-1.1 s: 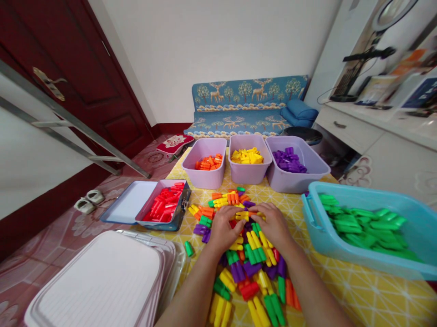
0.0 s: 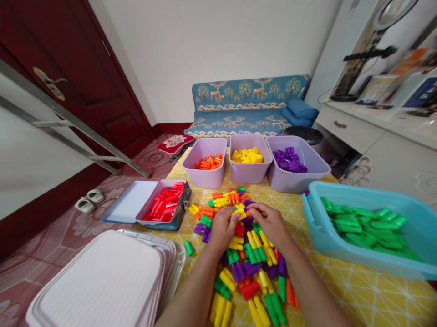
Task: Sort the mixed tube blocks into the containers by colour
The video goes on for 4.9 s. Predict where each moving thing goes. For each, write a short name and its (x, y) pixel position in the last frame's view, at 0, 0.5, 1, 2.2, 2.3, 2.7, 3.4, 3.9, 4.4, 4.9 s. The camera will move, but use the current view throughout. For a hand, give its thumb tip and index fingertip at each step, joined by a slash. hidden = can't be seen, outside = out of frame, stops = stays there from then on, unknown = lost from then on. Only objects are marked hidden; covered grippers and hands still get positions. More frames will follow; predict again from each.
yellow tube block: (240, 212) (247, 222) (247, 222) (247, 222) (247, 222) (247, 222) (247, 222) (247, 222) hidden hidden
orange tube block: (233, 197) (233, 197) (232, 201) (246, 151) (244, 156) hidden hidden hidden hidden hidden
left hand: (239, 213)/(240, 220) (238, 213)/(242, 221) (228, 211)/(231, 202) (224, 210)/(228, 202) (226, 210)/(228, 201) (232, 213)/(232, 205) (232, 213)/(234, 210) (234, 215)/(238, 210) (235, 215)/(237, 211) (238, 216)/(237, 214)
right hand: (251, 210)/(247, 209) (258, 205)/(255, 209) (237, 203)/(227, 194) (256, 178)/(256, 169) (256, 191)/(257, 185) (260, 212)/(261, 206) (258, 217)/(254, 208) (259, 216)/(253, 214) (250, 224)/(248, 211) (250, 222)/(248, 211)

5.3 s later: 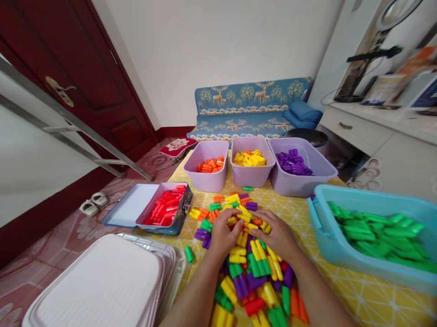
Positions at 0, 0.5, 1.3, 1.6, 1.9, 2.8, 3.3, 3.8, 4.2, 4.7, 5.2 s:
left hand: (240, 221)/(242, 215) (241, 221)/(244, 215) (241, 221)/(244, 217) (239, 222)/(245, 217) (238, 222)/(245, 218) (232, 228)/(243, 210) (245, 224)/(248, 211) (246, 225)/(247, 215) (243, 227)/(249, 220) (237, 234)/(249, 218) (238, 226)/(245, 215)

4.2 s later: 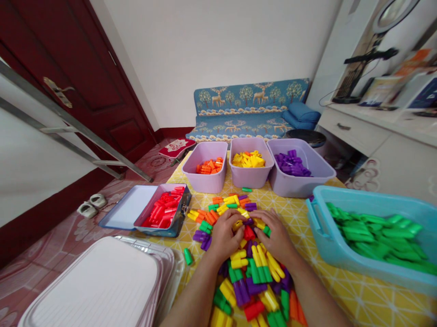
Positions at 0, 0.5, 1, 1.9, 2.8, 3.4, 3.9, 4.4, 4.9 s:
yellow tube block: hidden hidden (249, 222) (258, 215) (255, 168) (256, 162) hidden hidden hidden
left hand: (242, 228)/(248, 221) (236, 235)/(247, 220) (237, 228)/(244, 216) (234, 222)/(240, 213) (235, 223)/(241, 214) (237, 218)/(243, 215) (236, 220)/(242, 218) (230, 220)/(229, 208) (228, 222)/(233, 216)
right hand: (258, 228)/(249, 217) (255, 227)/(249, 220) (254, 226)/(251, 221) (264, 217)/(260, 210) (269, 190)/(268, 175) (246, 224)/(242, 216) (251, 220)/(249, 215) (250, 220)/(247, 215) (249, 222)/(245, 217)

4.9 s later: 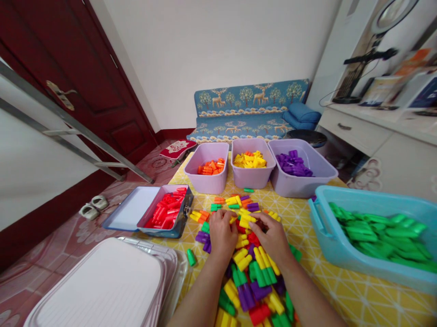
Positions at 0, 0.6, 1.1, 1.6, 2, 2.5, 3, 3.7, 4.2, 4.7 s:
joined yellow tube blocks: (247, 218) (266, 158) (257, 161) hidden hidden hidden hidden hidden hidden hidden
purple tube block: hidden hidden hidden hidden hidden hidden (309, 260) (326, 289) stops
red tube block: hidden hidden hidden hidden hidden hidden hidden (244, 221) (256, 210) (256, 227)
left hand: (231, 223)/(235, 217) (231, 222)/(236, 216) (232, 222)/(236, 217) (231, 222)/(236, 217) (232, 222)/(236, 216) (228, 219)/(232, 212) (229, 218)/(227, 206) (233, 220)/(236, 209) (239, 234)/(240, 209) (240, 232)/(243, 213)
right hand: (252, 222)/(248, 218) (262, 188)/(261, 182) (249, 197)/(242, 189) (244, 195)/(241, 191) (235, 209)/(230, 198) (248, 218)/(241, 216) (252, 237)/(240, 230) (245, 223)/(243, 221) (255, 212)/(254, 213) (262, 234)/(260, 236)

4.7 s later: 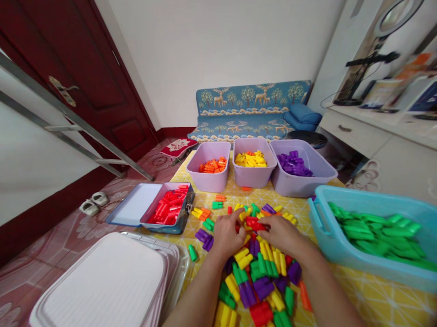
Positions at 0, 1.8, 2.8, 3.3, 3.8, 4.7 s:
red tube block: (257, 224) (253, 211) (251, 212) (252, 212) hidden hidden
red tube block: (231, 212) (235, 214) (173, 197) hidden hidden hidden
orange tube block: (221, 197) (221, 197) (221, 197) (236, 207) (245, 213) (214, 166)
left hand: (241, 229)/(244, 211) (236, 214)/(239, 210) (224, 211)/(228, 196) (240, 214)/(241, 201) (247, 217)/(245, 209) (236, 211)/(236, 206)
right hand: (262, 232)/(260, 233) (251, 213)/(251, 216) (249, 214)/(251, 219) (249, 215)/(251, 218) (246, 218)/(246, 208) (238, 187)/(237, 171)

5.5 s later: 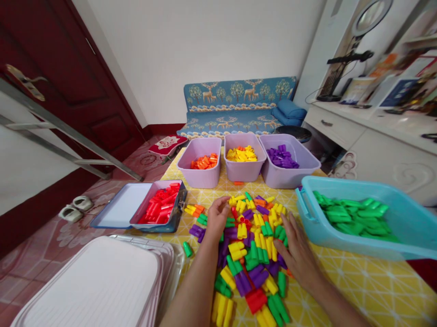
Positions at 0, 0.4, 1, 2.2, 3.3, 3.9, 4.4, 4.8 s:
orange tube block: hidden hidden hidden hidden (230, 224) (246, 213) (246, 212) (260, 206)
pile of mixed tube blocks: (249, 251) (247, 248) (243, 243) (243, 227) stops
left hand: (230, 205)/(229, 199) (235, 209)/(233, 196) (227, 200)/(229, 196) (225, 198)/(230, 195) (217, 198)/(226, 199) (236, 205)/(237, 213) (240, 209)/(241, 211) (225, 201)/(232, 211)
right hand: (277, 239)/(284, 215) (246, 205)/(243, 194) (256, 323)/(237, 284) (244, 222)/(241, 204) (239, 227)/(234, 224) (258, 210)/(256, 207) (245, 217)/(244, 208) (261, 210)/(258, 206)

